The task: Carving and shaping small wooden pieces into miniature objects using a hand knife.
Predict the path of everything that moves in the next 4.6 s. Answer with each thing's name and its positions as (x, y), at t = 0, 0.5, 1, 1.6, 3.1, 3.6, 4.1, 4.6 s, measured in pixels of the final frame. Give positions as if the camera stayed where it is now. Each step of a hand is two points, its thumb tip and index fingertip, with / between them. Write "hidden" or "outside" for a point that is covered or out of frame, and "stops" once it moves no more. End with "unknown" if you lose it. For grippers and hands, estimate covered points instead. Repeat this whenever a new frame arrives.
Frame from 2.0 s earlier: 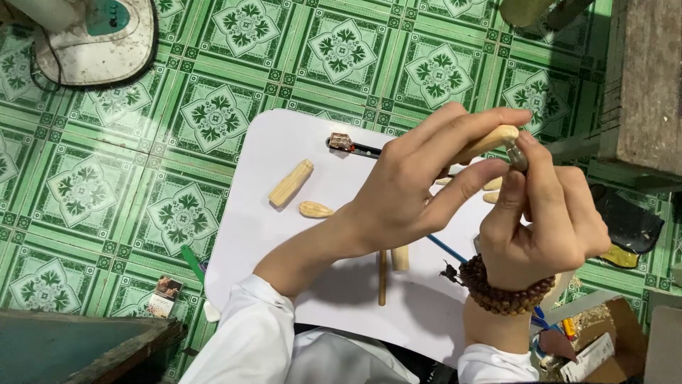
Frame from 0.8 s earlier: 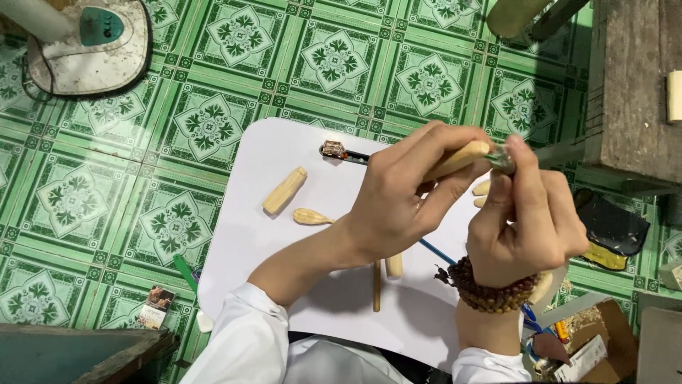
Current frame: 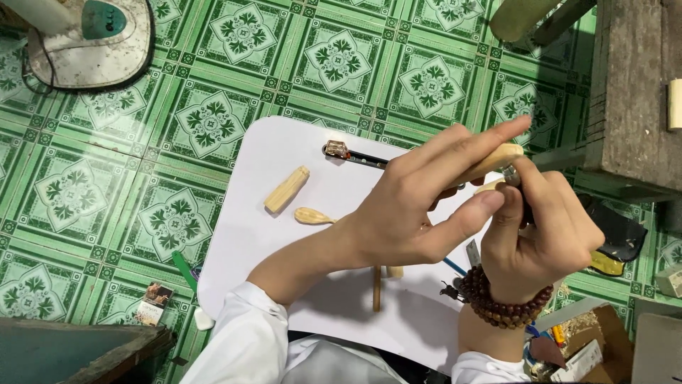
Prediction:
pale tapered wooden piece: (490, 162) (482, 168) (502, 168) (510, 180) (495, 162) (489, 177) (486, 169) (496, 156)
metal-tipped carving knife: (511, 176) (512, 184) (511, 189) (548, 194) (511, 180) (539, 177) (528, 178) (507, 176)
left hand: (492, 202)/(520, 123) (491, 188)/(515, 145) (494, 192)/(528, 142) (489, 197)/(532, 143) (498, 182)/(519, 127) (503, 193)/(515, 153) (498, 182)/(516, 147) (482, 174)/(522, 127)
right hand: (507, 173)/(516, 155) (508, 175)/(523, 159) (505, 185)/(516, 167) (542, 187)/(552, 163) (509, 175)/(523, 156) (537, 173)/(552, 146) (523, 175)/(537, 148) (502, 175)/(513, 154)

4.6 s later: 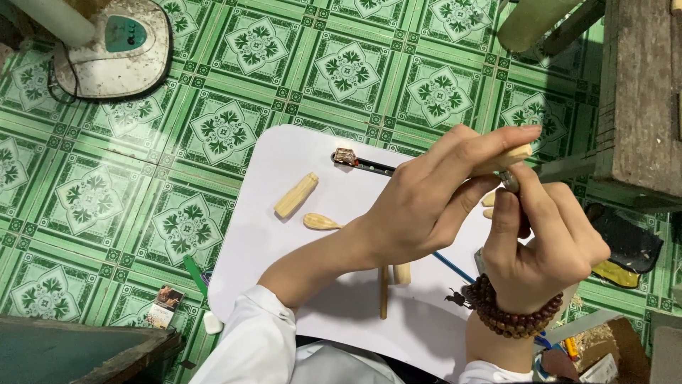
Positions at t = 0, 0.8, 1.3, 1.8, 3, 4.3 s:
pale tapered wooden piece: (499, 162) (479, 175) (482, 159) (473, 173) (494, 165) (496, 165)
left hand: (486, 180)/(523, 134) (498, 188)/(514, 160) (490, 182)/(519, 127) (505, 192)/(523, 147) (500, 184)/(527, 138) (505, 196)/(527, 140)
right hand: (505, 181)/(516, 161) (521, 178)/(532, 154) (501, 177)/(509, 155) (512, 176)/(526, 157) (514, 179)/(523, 159) (506, 182)/(518, 166)

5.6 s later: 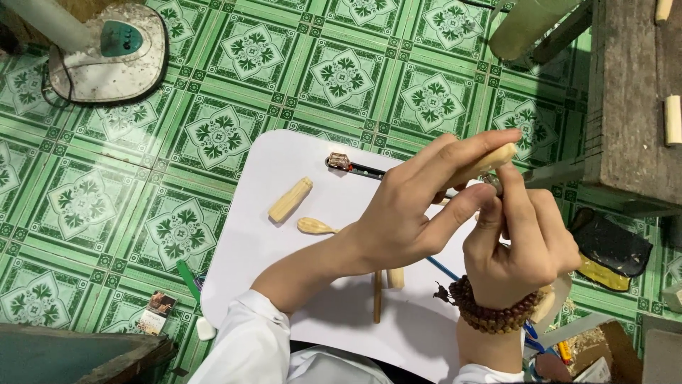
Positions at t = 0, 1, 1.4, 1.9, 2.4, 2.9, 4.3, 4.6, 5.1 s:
pale tapered wooden piece: (486, 163) (486, 161) (480, 164) (488, 160) (489, 162) (485, 168) (500, 172) (503, 169) (493, 168)
metal-tipped carving knife: (493, 183) (488, 183) (489, 184) (483, 183) (490, 185) (532, 193) (534, 200) (491, 199) (493, 194)
left hand: (484, 193)/(507, 139) (478, 189)/(501, 139) (481, 195)/(495, 140) (476, 194)/(498, 135) (483, 189)/(503, 135) (473, 190)/(497, 136) (482, 194)/(514, 144) (467, 199)/(512, 142) (477, 194)/(509, 145)
right hand: (496, 182)/(507, 162) (494, 185)/(502, 162) (491, 182)/(501, 162) (487, 186)/(494, 164) (492, 187)/(499, 165) (527, 195)/(526, 170) (527, 202)/(535, 171) (488, 201)/(496, 179) (491, 197)/(501, 173)

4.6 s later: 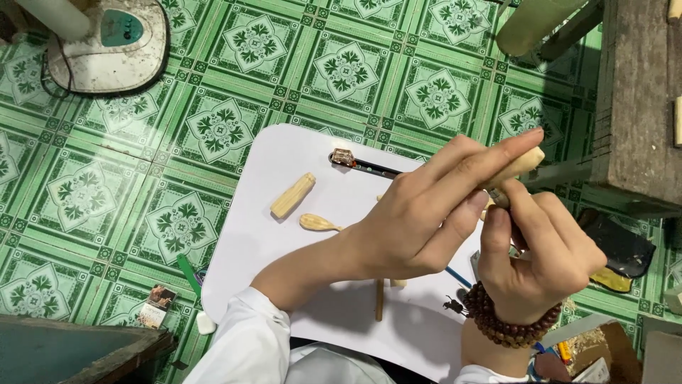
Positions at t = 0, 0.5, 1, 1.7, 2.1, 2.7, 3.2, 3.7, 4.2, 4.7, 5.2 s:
pale tapered wooden piece: (515, 167) (503, 167) (510, 174) (510, 183) (502, 181) (499, 175) (511, 177) (494, 176) (505, 173) (504, 170) (511, 171)
metal-tipped carving knife: (499, 198) (502, 192) (516, 194) (511, 199) (494, 205) (493, 202) (504, 203) (535, 198) (509, 193) (510, 193) (561, 186)
left hand: (476, 198)/(525, 140) (485, 193)/(521, 142) (500, 207)/(528, 150) (508, 215)/(518, 162) (498, 205)/(519, 157) (487, 218)/(512, 147) (483, 220)/(523, 148) (503, 212)/(514, 154) (488, 203)/(517, 152) (492, 202)/(521, 138) (490, 191)/(522, 150)
right hand: (496, 200)/(505, 178) (499, 196)/(510, 171) (516, 198)/(531, 173) (514, 199)/(526, 177) (495, 203)/(496, 189) (497, 202)/(502, 181) (506, 201)/(512, 183) (534, 192)/(542, 169) (509, 192)/(523, 175) (509, 192)/(516, 173) (559, 183)/(560, 155)

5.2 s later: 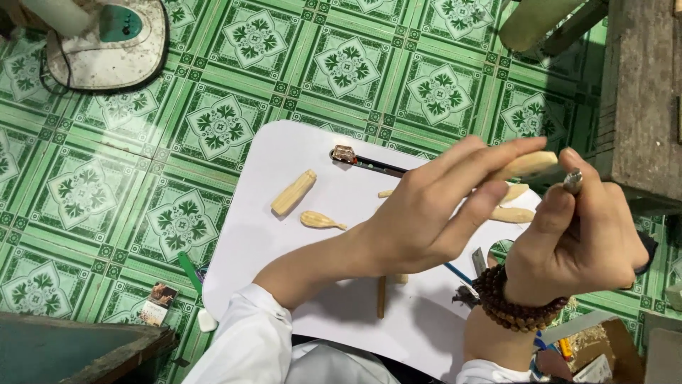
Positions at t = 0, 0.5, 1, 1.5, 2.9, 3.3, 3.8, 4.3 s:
pale tapered wooden piece: (521, 166) (508, 162) (522, 158) (523, 155) (515, 162) (499, 183) (509, 157) (507, 157)
metal-tipped carving knife: (572, 182) (524, 179) (515, 183) (517, 184) (513, 191) (537, 203) (505, 187) (503, 187)
left hand: (499, 187)/(534, 145) (496, 191)/(536, 133) (498, 192)/(536, 134) (496, 185)/(539, 125) (496, 203)/(534, 130) (502, 207)/(522, 166) (497, 197)/(529, 128) (492, 201)/(529, 124)
right hand: (570, 179)/(571, 151) (524, 182)/(532, 161) (518, 182)/(530, 164) (518, 183)/(527, 167) (510, 187)/(520, 169) (542, 195)/(558, 169) (508, 184)/(516, 163) (504, 186)/(510, 167)

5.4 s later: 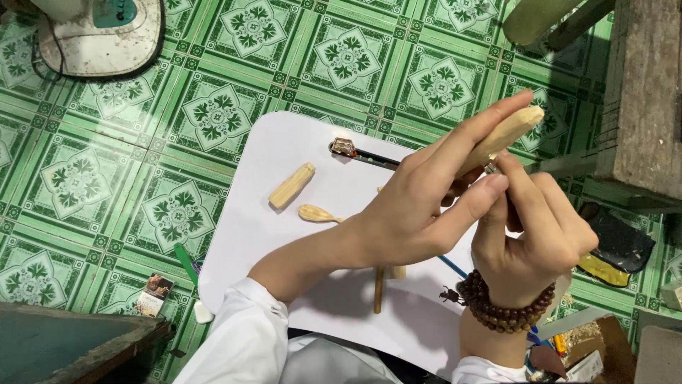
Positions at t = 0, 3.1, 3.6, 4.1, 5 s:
pale tapered wooden piece: (500, 140) hidden (539, 175) (490, 167) (486, 179)
metal-tipped carving knife: (492, 171) hidden (617, 200) (526, 204) (530, 191)
left hand: (493, 185)/(521, 99) (479, 188)/(466, 162) (493, 188)/(503, 154) (480, 175)/(495, 141) (457, 197)/(502, 152)

